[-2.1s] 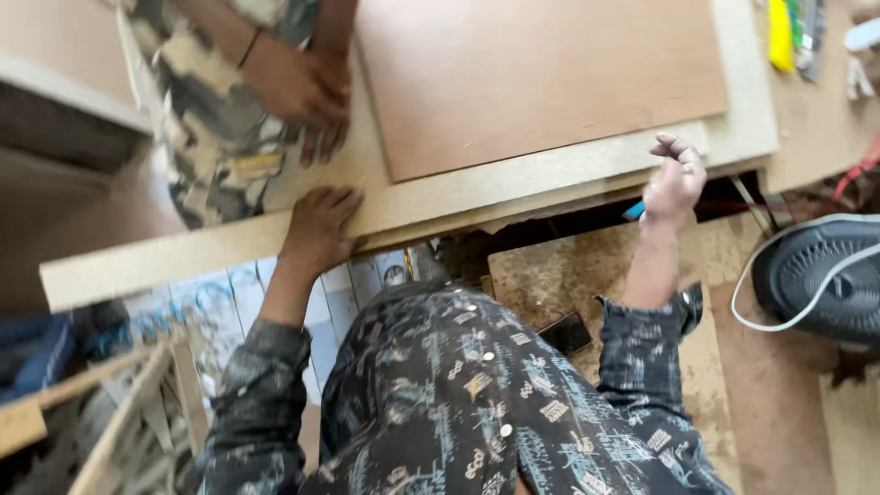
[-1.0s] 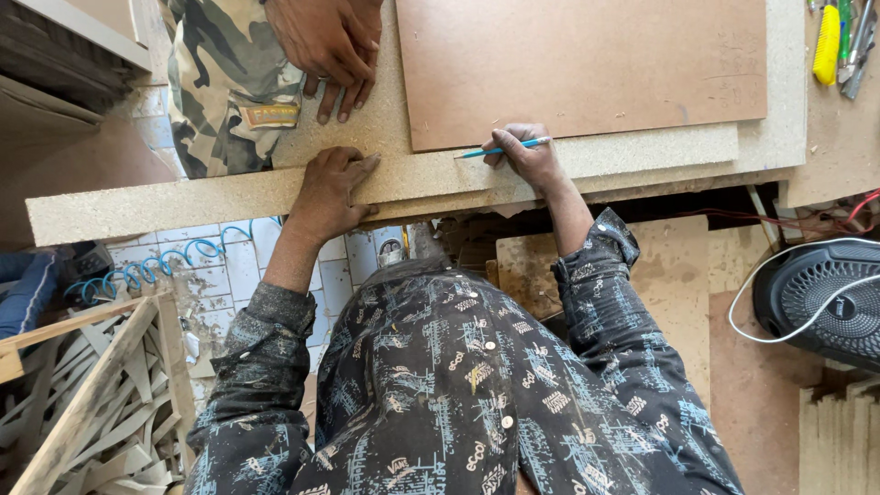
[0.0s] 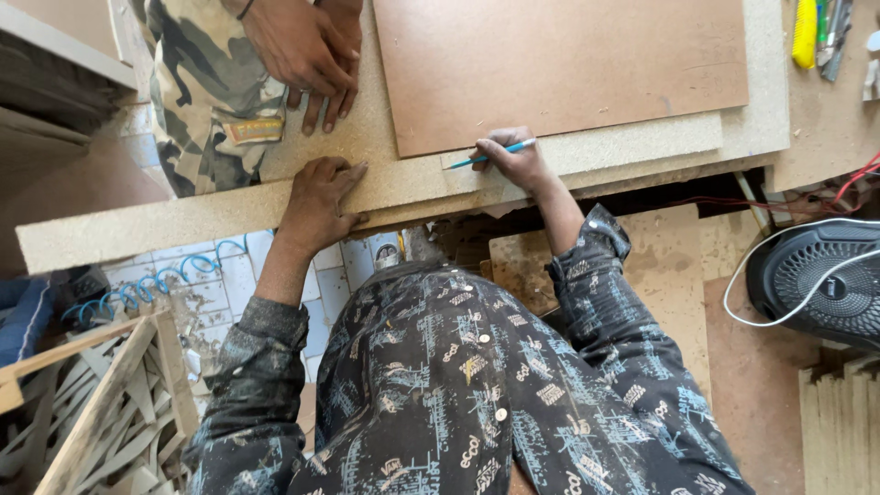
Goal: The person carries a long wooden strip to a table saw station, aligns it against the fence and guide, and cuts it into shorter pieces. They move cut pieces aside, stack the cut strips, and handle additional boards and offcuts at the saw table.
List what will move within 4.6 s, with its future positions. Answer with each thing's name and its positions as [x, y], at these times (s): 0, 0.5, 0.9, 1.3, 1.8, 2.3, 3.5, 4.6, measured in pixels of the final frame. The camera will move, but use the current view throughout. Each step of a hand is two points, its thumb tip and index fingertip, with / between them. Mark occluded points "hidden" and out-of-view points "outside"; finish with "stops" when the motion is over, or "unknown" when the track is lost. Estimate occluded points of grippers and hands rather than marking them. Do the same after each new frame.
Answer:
blue pencil: [491, 154] [609, 168] [723, 173] [514, 221] [772, 206] [549, 89] hidden hidden
pale particleboard strip: [374, 188] [372, 194] [372, 201] [354, 221] [378, 226] [419, 295] outside outside
left hand: [364, 221]/[363, 169] [364, 230]/[362, 179] [362, 233]/[363, 189] [341, 204]/[342, 202] [373, 215]/[368, 217] [392, 322]/[385, 290] outside outside
right hand: [480, 144]/[475, 156] [595, 157]/[597, 168] [712, 156]/[706, 170] [498, 211]/[502, 212] [769, 193]/[775, 193] [560, 109]/[567, 70] outside outside

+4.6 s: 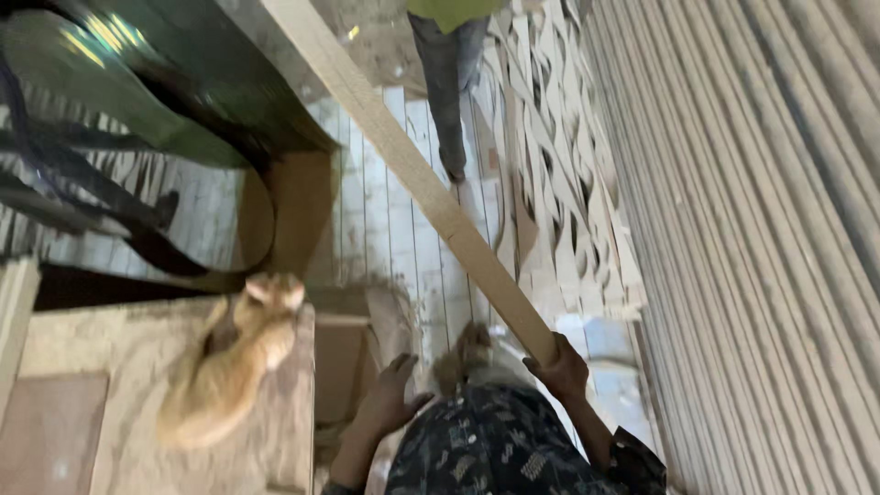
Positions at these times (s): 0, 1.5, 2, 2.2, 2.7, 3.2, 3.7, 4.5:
pale particleboard strip: [440, 206] hidden outside outside outside outside outside outside
left hand: [432, 400]/[416, 357] outside outside outside outside outside outside outside
right hand: [525, 364]/[549, 336] outside outside outside outside outside outside outside

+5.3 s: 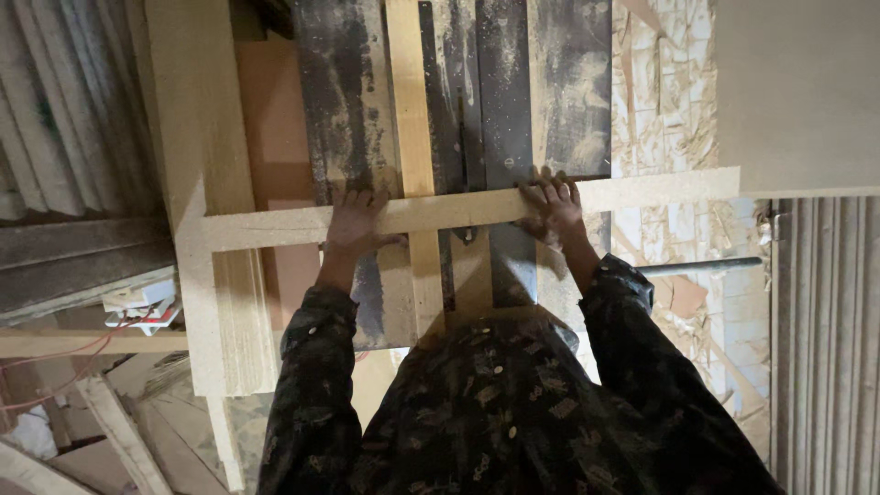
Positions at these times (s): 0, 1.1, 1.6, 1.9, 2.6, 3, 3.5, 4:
pale particleboard strip: [467, 209] [457, 184] [311, 175] [351, 119] [546, 201] [604, 203] [362, 211] [365, 205]
short particleboard strip: hidden hidden [585, 149] [637, 127] [610, 170] [754, 170] hidden hidden
left hand: [406, 245]/[385, 191] [381, 218]/[366, 169] [378, 179]/[351, 124] [388, 209]/[346, 138] [548, 233]/[521, 195] [545, 234]/[528, 190] [375, 231]/[379, 184] [372, 227]/[379, 182]
right hand: [522, 223]/[523, 184] [493, 196]/[494, 155] [511, 165]/[510, 126] [619, 160]/[627, 117] [586, 225]/[578, 165] [639, 260]/[633, 155] [501, 229]/[516, 176] [493, 214]/[490, 173]

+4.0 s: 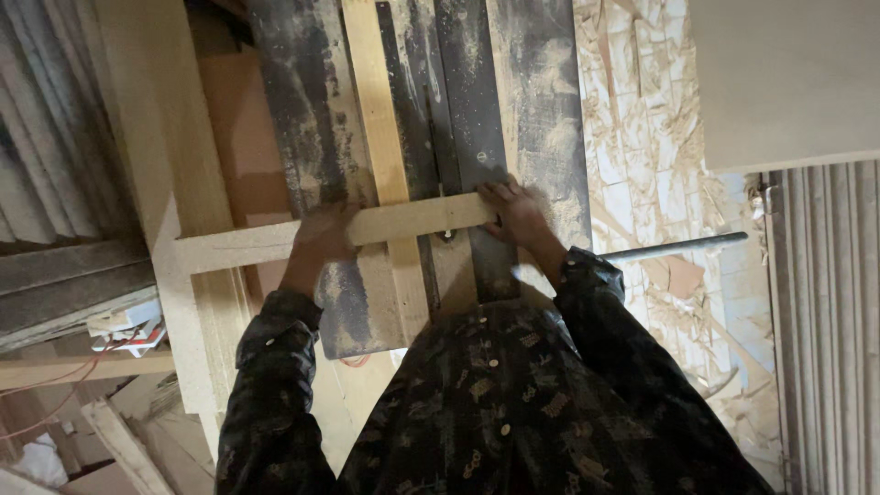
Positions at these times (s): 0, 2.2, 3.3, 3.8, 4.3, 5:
pale particleboard strip: [351, 228] [300, 187] [318, 232] [342, 54] [347, 31] [347, 31]
left hand: [360, 250]/[364, 204] [351, 182]/[323, 141] [354, 255]/[294, 245] [408, 52]/outside [234, 233]/[167, 226] [231, 271]/[168, 279]
right hand: [485, 227]/[479, 185] [500, 160]/[511, 119] [475, 293]/[468, 273] [541, 299]/[542, 284] [525, 259]/[521, 243] [520, 284]/[516, 265]

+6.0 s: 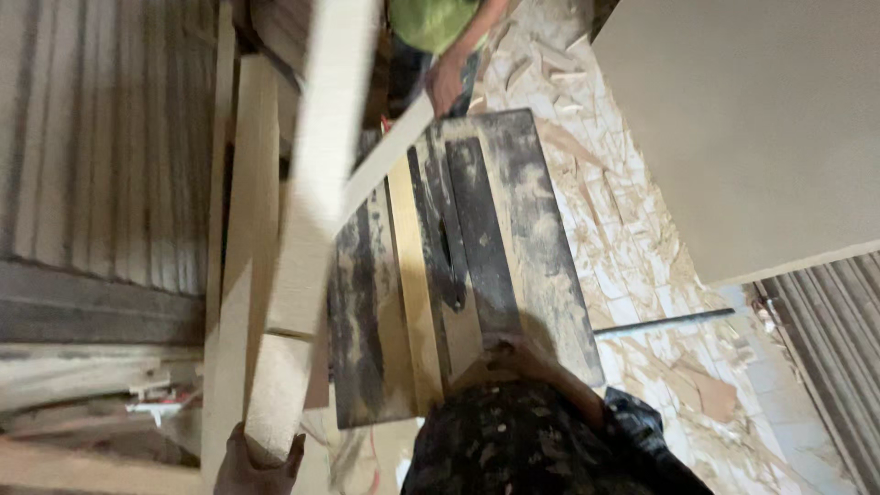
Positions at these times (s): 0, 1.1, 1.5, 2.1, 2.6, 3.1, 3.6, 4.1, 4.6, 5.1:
long particleboard strip: [309, 220] [525, 344] [528, 344] [535, 344] [537, 342] [531, 335] [527, 339] [507, 329] stops
left hand: [297, 432]/[253, 415] [412, 359]/[401, 325] [321, 373]/[282, 346] [335, 370]/[327, 334] [338, 374]/[320, 337] [327, 369]/[326, 333] [331, 356]/[331, 330] [329, 367]/[318, 338] [338, 363]/[329, 353] [336, 361]/[331, 360]
right hand: [490, 360]/[489, 343] [509, 362]/[496, 329] [487, 359]/[487, 327] [518, 357]/[512, 319] [520, 356]/[510, 320] [515, 350]/[505, 317] [511, 350]/[502, 316] [506, 333]/[496, 306] stops

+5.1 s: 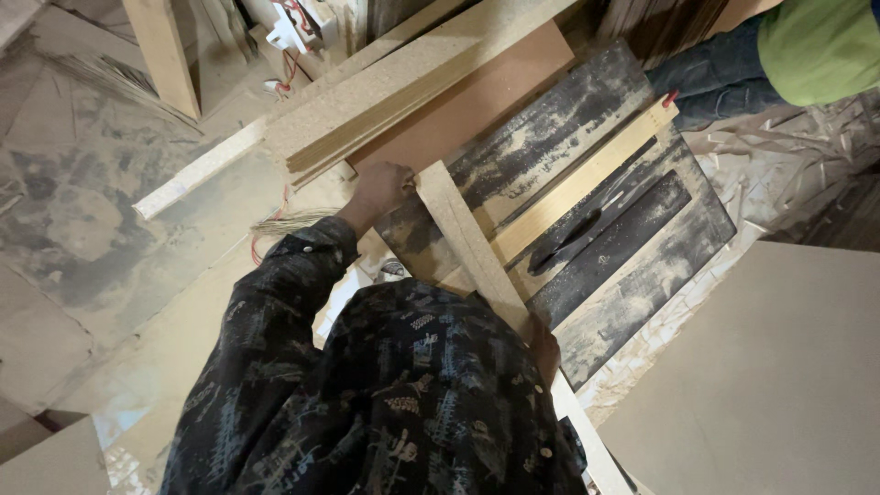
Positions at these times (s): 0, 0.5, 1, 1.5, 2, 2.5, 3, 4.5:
long particleboard strip: [529, 333] [528, 346] [510, 348] [505, 321] [536, 273] [536, 270] [535, 264] [622, 327]
left hand: [411, 189]/[408, 182] [403, 201]/[412, 171] [471, 318]/[512, 307] [468, 288]/[502, 270] [475, 229]/[509, 201] [476, 219]/[510, 197] [482, 218]/[514, 198] [496, 231]/[530, 197]
right hand: [514, 332]/[533, 308] [508, 346]/[524, 319] [484, 346]/[511, 318] [515, 365]/[559, 352] [534, 302]/[569, 283] [532, 298]/[564, 282] [531, 302]/[567, 280] [596, 327]/[640, 309]

